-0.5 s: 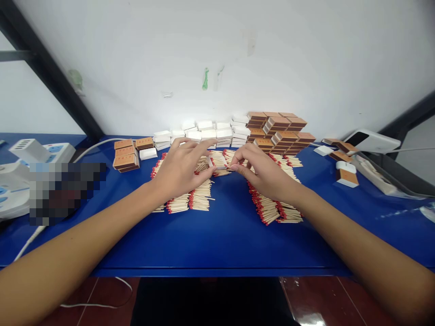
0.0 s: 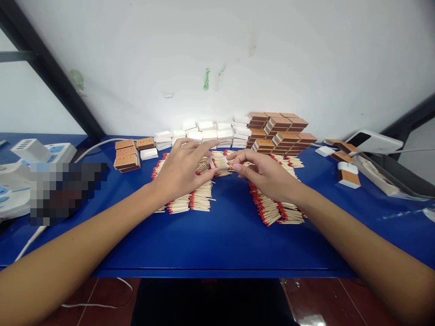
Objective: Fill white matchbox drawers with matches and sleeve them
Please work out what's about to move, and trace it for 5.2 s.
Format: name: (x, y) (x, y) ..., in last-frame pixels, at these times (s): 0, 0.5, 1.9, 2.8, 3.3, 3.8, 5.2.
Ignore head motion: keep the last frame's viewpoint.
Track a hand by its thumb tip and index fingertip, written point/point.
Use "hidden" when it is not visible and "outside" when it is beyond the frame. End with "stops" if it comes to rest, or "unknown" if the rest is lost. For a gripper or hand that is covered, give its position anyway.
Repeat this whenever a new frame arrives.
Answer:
left hand: (215, 167)/(221, 144) (223, 173)/(228, 148) (211, 163)/(216, 140) (211, 163)/(217, 140) (212, 164)/(217, 141) (218, 174)/(225, 151) (210, 165)/(216, 143)
right hand: (233, 164)/(235, 172) (233, 167)/(233, 173) (230, 172)/(230, 174) (233, 175)/(231, 178) (230, 175)/(231, 179) (233, 167)/(230, 172) (228, 176)/(228, 180)

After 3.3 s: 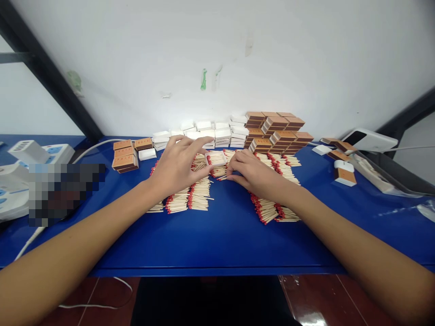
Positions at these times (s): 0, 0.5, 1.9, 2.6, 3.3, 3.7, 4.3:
white matchbox drawer: (216, 158) (221, 169) (216, 160) (224, 173) (215, 160) stops
left hand: (210, 164)/(215, 142) (216, 174)/(223, 151) (208, 166)/(214, 143) (218, 178)/(226, 155) (208, 165)/(214, 142) stops

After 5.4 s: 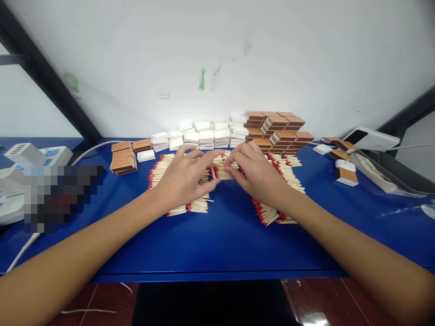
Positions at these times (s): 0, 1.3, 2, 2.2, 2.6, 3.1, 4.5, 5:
white matchbox drawer: (224, 172) (219, 170) (217, 165) (217, 165) (216, 163) (202, 137) (216, 158) (216, 158)
brown matchbox sleeve: (275, 122) (275, 122) (275, 122) (274, 121) (273, 124) (232, 171) (236, 154) (236, 153)
left hand: (217, 177)/(225, 154) (214, 175)/(215, 172) (211, 172)/(215, 158) (211, 172)/(215, 158) (210, 170)/(215, 154) (198, 147)/(196, 129) (211, 166)/(208, 141) (212, 167)/(208, 141)
right hand: (229, 166)/(227, 170) (257, 139)/(256, 145) (282, 127)/(292, 132) (271, 118)/(285, 125) (265, 119)/(283, 125) (225, 179)/(244, 173) (236, 164)/(238, 155) (235, 164)/(236, 152)

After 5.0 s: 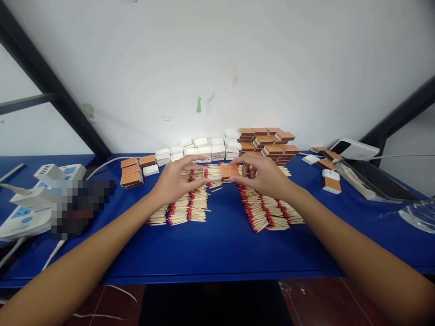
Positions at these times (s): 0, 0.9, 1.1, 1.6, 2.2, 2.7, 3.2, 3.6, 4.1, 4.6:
brown matchbox sleeve: (228, 170) (215, 173) (202, 166) (131, 153) (126, 161) stops
white matchbox drawer: (151, 169) (151, 169) (151, 169) (151, 169) (151, 169) (152, 169) (181, 163) (226, 209) (225, 205) (225, 205)
left hand: (209, 181)/(206, 159) (212, 181)/(211, 160) (197, 172)/(197, 156) (133, 154)/(125, 147) (132, 161)/(123, 155) (148, 176)/(144, 176) (178, 171)/(175, 172) (221, 215)/(227, 202) (245, 242)/(243, 236) (274, 283)/(261, 278)
right hand: (229, 178)/(230, 167) (223, 177)/(217, 158) (224, 178)/(221, 153) (230, 171)/(223, 157) (230, 172)/(224, 165) (229, 172)/(225, 168) (220, 186)/(219, 187) (217, 186)/(218, 188) (231, 176)/(232, 179) (227, 182)/(229, 185)

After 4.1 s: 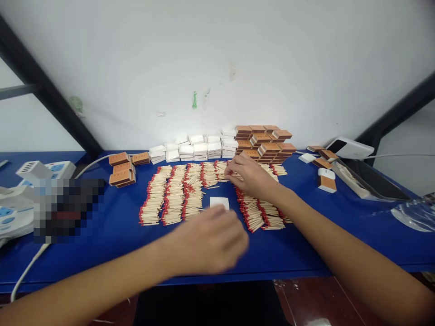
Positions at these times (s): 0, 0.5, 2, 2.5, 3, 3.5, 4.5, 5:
left hand: (240, 243)/(237, 236) (268, 284)/(255, 278) (270, 298)/(273, 274) (271, 300)/(271, 274) (270, 291)/(273, 272) (271, 291)/(274, 273) (271, 294)/(275, 273) (273, 297)/(277, 274)
right hand: (227, 174)/(227, 178) (223, 181)/(225, 184) (254, 218)/(255, 221) (257, 223)/(261, 228) (252, 208)/(258, 213) (253, 207)/(260, 212) (218, 201)/(226, 202) (214, 202)/(223, 200)

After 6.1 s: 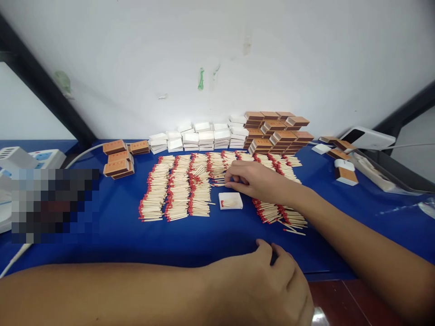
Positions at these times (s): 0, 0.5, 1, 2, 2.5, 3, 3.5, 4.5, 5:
small bunch of red-tipped matches: hidden hidden hidden hidden hidden hidden hidden (220, 178) (225, 187)
right hand: (227, 183)/(232, 187) (231, 184)/(237, 187) (231, 184)/(235, 188) (227, 183)/(230, 186) (232, 194)/(239, 198) (228, 181)/(227, 183) (226, 178)/(229, 180) (224, 178)/(226, 182) (228, 185)/(236, 189)

